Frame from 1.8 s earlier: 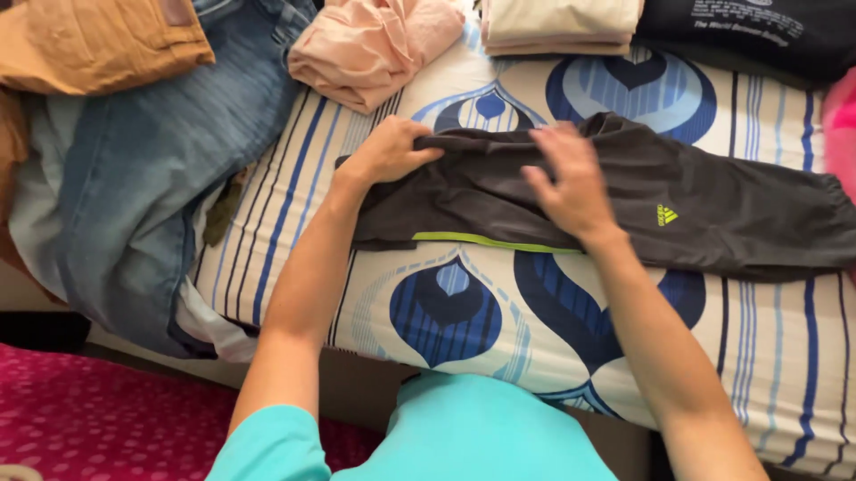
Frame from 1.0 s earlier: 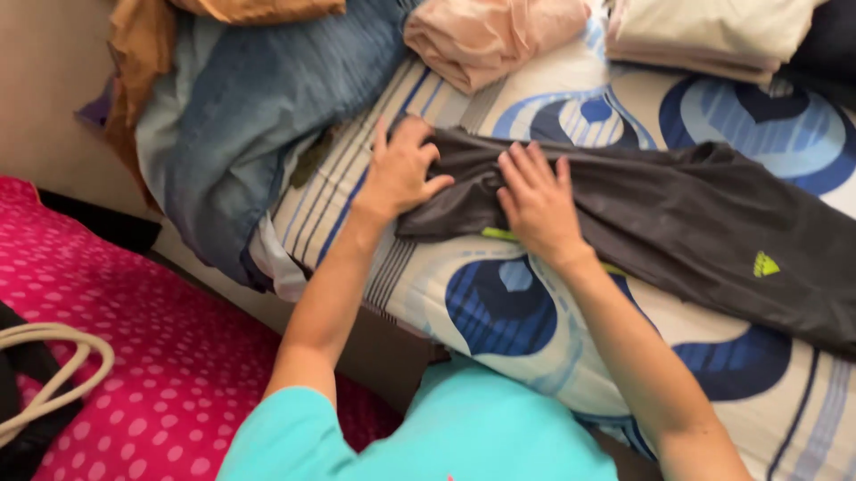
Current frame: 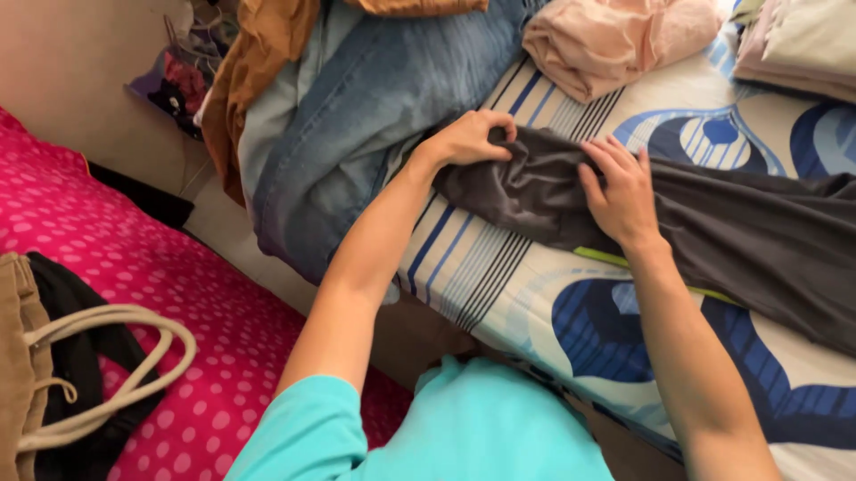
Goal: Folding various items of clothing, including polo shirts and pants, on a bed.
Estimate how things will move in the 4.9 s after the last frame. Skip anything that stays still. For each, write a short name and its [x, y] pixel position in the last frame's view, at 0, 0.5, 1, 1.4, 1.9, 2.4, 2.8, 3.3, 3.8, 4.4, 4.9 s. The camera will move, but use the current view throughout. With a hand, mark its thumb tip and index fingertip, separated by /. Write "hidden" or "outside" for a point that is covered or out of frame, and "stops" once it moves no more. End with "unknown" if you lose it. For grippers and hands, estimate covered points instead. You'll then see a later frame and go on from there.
dark gray track pants: [702, 234] [694, 230] [686, 221] [699, 227] [695, 224] [653, 236] [661, 247] [674, 241] [669, 238] [665, 227] [666, 229]
left hand: [511, 156]/[510, 141] [454, 169]/[447, 128] [447, 127]/[439, 113] [467, 143]/[449, 126] [437, 150]/[423, 131] [400, 173]/[373, 152] [396, 150]/[381, 147] [393, 157]/[370, 145] [391, 137]/[373, 129] [397, 196]/[373, 176] [381, 219]/[341, 219]
right hand: [582, 174]/[582, 151] [589, 183]/[592, 161] [489, 167]/[491, 130] [471, 139]/[478, 126] [472, 134]/[483, 123] [499, 187]/[505, 152] [573, 213]/[581, 182] [597, 217]/[620, 177] [586, 180]/[622, 173] [404, 165]/[393, 138] [383, 172]/[367, 163]

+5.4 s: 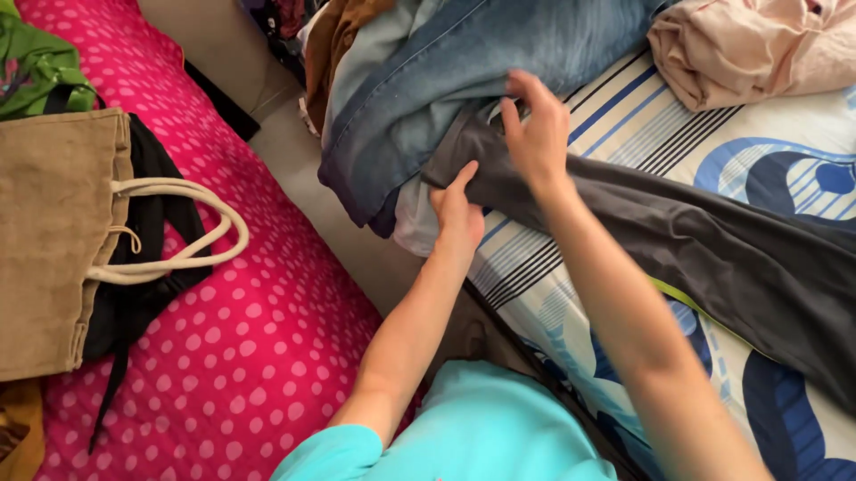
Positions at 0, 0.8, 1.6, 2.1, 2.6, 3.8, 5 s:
dark gray track pants: [709, 257] [776, 243] [757, 245] [844, 230] [855, 296] outside outside
left hand: [474, 163]/[451, 147] [542, 170]/[529, 137] [519, 174]/[483, 144] [591, 163]/[597, 135] [641, 187]/[612, 170] [770, 311]/[798, 270] [769, 322]/[793, 295]
right hand: [498, 109]/[505, 77] [529, 119]/[520, 106] [664, 192]/[693, 193] [749, 235]/[766, 224] outside [815, 351]/outside [808, 356]/[851, 342]

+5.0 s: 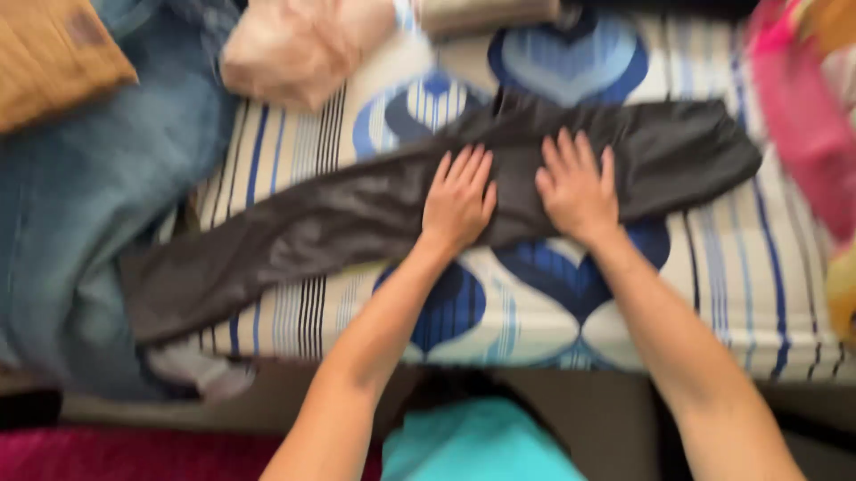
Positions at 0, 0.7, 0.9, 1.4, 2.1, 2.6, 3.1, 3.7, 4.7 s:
dark gray track pants: [448, 194] [448, 194] [448, 194] [448, 194] [499, 104] [558, 43] [478, 110] [386, 154] [278, 203]
left hand: [496, 185]/[489, 153] [472, 150]/[451, 113] [490, 122]/[465, 83] [596, 101]/[606, 43] [705, 176]/[706, 120] [724, 55]/[693, 53] [589, 70]/[584, 52] [274, 154]/[268, 132] [315, 228]/[284, 188]
right hand: [541, 175]/[551, 141] [637, 152]/[656, 118] [681, 121]/[739, 86] [698, 113]/[746, 78] [701, 98]/[732, 85] [748, 46]/[736, 55] [680, 123]/[660, 95] [496, 154]/[489, 125] [384, 206]/[368, 169]

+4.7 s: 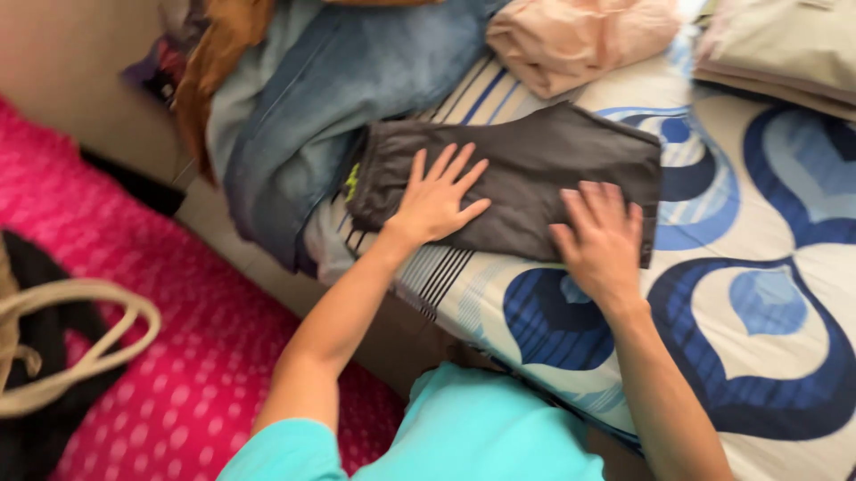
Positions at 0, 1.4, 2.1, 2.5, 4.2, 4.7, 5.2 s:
dark gray track pants: [515, 184] [766, 295] [776, 292] [776, 292] outside outside [748, 318]
left hand: [485, 210]/[483, 164] [669, 270]/[689, 222] [632, 256]/[645, 202] [744, 265]/[761, 228] unknown
right hand: [555, 230]/[566, 194] [776, 321]/[826, 303] [817, 321]/outside [771, 331]/[814, 310] outside outside outside/[756, 468]

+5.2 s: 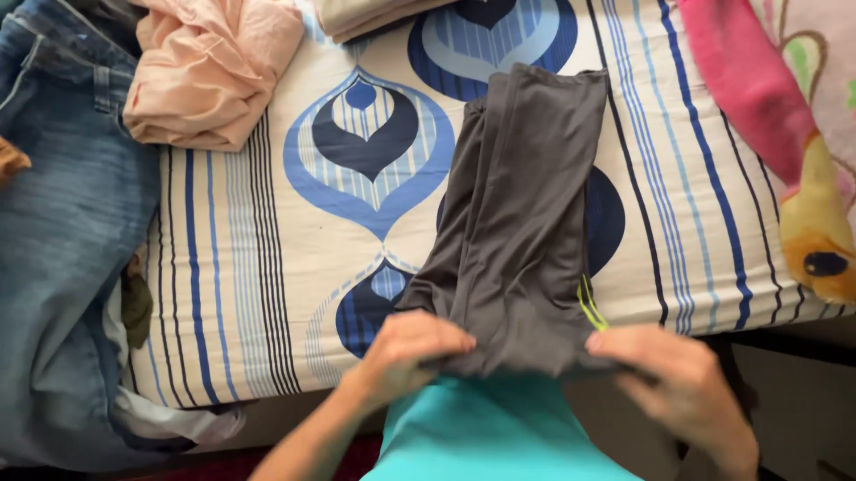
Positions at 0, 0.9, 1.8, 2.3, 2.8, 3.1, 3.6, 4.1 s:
dark gray track pants: [515, 234] [524, 162] [527, 161] [538, 161] [548, 152] [548, 156] [772, 128] outside
left hand: [455, 362]/[464, 345] [526, 137]/[514, 91] [489, 155]/[449, 117] [510, 151]/[489, 138] [511, 144]/[512, 131] [511, 150]/[511, 134] [721, 105]/[729, 61] outside
right hand: [618, 378]/[602, 346] [540, 129]/[551, 91] [575, 155]/[601, 116] [578, 163]/[590, 137] [606, 145]/[594, 135] [600, 153]/[593, 145] [839, 173]/[845, 145] outside

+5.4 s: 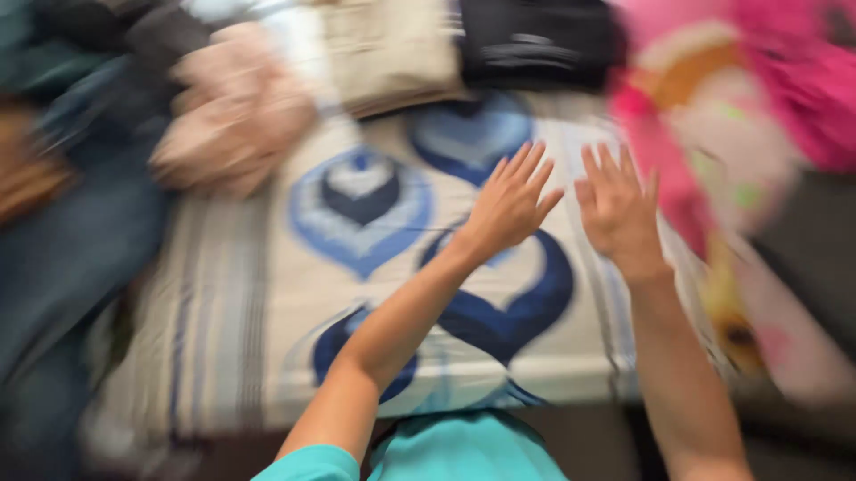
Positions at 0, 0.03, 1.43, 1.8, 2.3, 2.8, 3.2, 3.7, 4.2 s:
brown trousers: [27, 167] [27, 167] outside outside outside [15, 147] [341, 277] [399, 278] [399, 278]
left hand: [564, 204]/[553, 167] [537, 210]/[524, 176] [22, 188]/[0, 167] outside outside unknown
right hand: [581, 193]/[590, 158] [557, 200]/[563, 166] [79, 211]/[32, 180] [35, 196]/outside outside outside [563, 144]/[562, 134] [533, 213]/[539, 192] [508, 222]/[515, 189]

